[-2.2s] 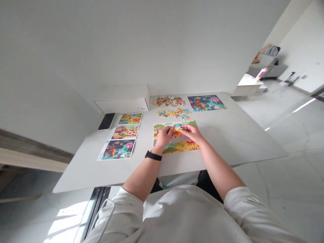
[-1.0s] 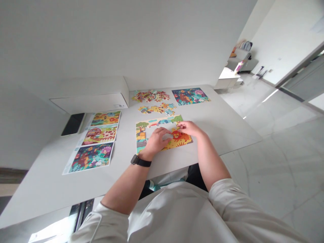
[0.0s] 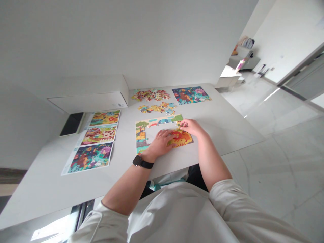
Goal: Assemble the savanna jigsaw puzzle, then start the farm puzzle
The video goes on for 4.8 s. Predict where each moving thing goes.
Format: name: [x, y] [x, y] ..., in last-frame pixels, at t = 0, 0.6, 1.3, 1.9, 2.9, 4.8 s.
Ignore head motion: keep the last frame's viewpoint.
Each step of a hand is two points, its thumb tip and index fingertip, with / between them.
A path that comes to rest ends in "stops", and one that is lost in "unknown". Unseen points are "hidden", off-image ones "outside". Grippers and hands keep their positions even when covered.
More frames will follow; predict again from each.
left hand: [175, 145]/[178, 137] [175, 144]/[178, 137] [155, 125]/[155, 127] [116, 116]/[125, 122] [115, 116]/[131, 122] unknown
right hand: [181, 128]/[180, 126] [180, 131]/[179, 128] [180, 128]/[180, 128] [188, 113]/[184, 121] [150, 107]/[150, 106] [159, 126]/[161, 125]

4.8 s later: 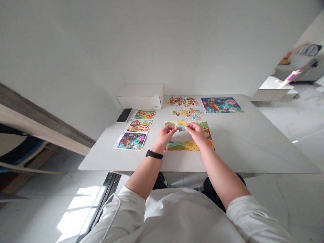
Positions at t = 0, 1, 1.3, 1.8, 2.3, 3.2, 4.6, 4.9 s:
yellow and blue-grey hippo puzzle piece: [181, 126] [180, 128] [177, 133] [175, 136] stops
right hand: [185, 127]/[187, 127] [182, 130]/[183, 128] [179, 135]/[179, 133] [179, 136]/[177, 133] [178, 138]/[177, 134] [178, 140]/[176, 136] [179, 138]/[177, 139] [179, 138]/[178, 139]

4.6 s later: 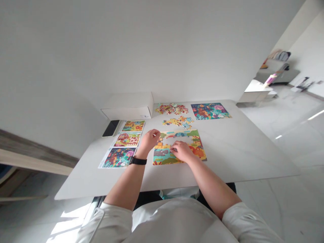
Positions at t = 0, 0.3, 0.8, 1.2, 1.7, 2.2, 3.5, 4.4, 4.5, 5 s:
mostly yellow puzzle piece: hidden hidden hidden hidden hidden hidden [174, 122] [169, 133] [170, 133] [173, 139]
left hand: [159, 134]/[160, 135] [151, 130]/[151, 138] [152, 131]/[152, 139] [151, 132]/[153, 132] [151, 131]/[154, 138] [153, 133]/[154, 131] [153, 134]/[155, 132] [166, 136]/[163, 139] [167, 137]/[165, 140] [171, 142]/[168, 147]
right hand: [171, 150]/[170, 151] [171, 150]/[170, 151] [199, 128]/[198, 133] [201, 130]/[201, 134] [201, 132]/[200, 135] [199, 127]/[198, 125] [174, 125]/[172, 119] [176, 137]/[176, 130] [177, 137]/[177, 134] [175, 141]/[178, 143]

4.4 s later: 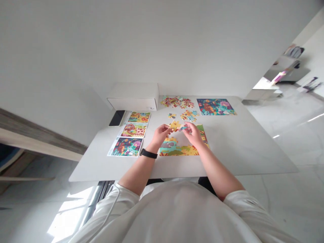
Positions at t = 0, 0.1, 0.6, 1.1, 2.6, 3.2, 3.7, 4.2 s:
mostly yellow puzzle piece: [175, 126] [176, 126] [179, 132] [190, 129] [187, 141] stops
left hand: [174, 129]/[170, 131] [175, 130]/[172, 132] [178, 135]/[174, 139] [179, 139]/[177, 141] [184, 152]/[188, 146] [186, 152]/[189, 146] [185, 151]/[188, 148] [161, 123]/[162, 125]
right hand: [183, 130]/[182, 123] [183, 130]/[183, 128] [181, 134]/[184, 137] [192, 128]/[192, 127] [190, 139]/[189, 137] [190, 141]/[190, 138] [190, 141]/[189, 137] [206, 122]/[203, 128]

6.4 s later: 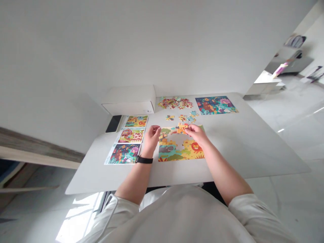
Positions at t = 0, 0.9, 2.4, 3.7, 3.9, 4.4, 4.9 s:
orange patterned puzzle piece: [182, 128] [175, 136] [171, 129] [168, 138] stops
left hand: [160, 128]/[160, 128] [172, 134]/[170, 137] [158, 131]/[158, 129] [164, 137]/[164, 133] [164, 137]/[164, 133] [167, 139]/[165, 133] [164, 136]/[164, 132]
right hand: [184, 129]/[187, 132] [179, 137]/[180, 137] [176, 134]/[173, 131] [174, 140]/[170, 139] [174, 141]/[170, 140] [175, 139]/[171, 139] [176, 138]/[172, 136]

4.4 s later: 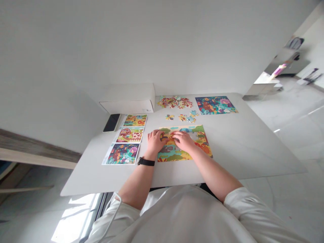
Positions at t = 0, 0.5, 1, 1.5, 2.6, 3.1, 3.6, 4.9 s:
yellow, blue and brown puzzle piece: [170, 117] [170, 117] [170, 117] [170, 117] [180, 125] [180, 138] [177, 136] [179, 143]
left hand: [167, 139]/[165, 133] [164, 136]/[163, 132] [155, 129]/[157, 129] [153, 128]/[157, 129] [159, 128]/[159, 128] [177, 138]/[174, 134] [174, 136]/[170, 137] [177, 145]/[177, 139]
right hand: [175, 139]/[171, 139] [176, 138]/[172, 136] [187, 122]/[185, 120] [173, 118]/[171, 115] [181, 124]/[182, 121] [183, 136]/[183, 133] [181, 137]/[181, 137] [182, 143]/[181, 142]

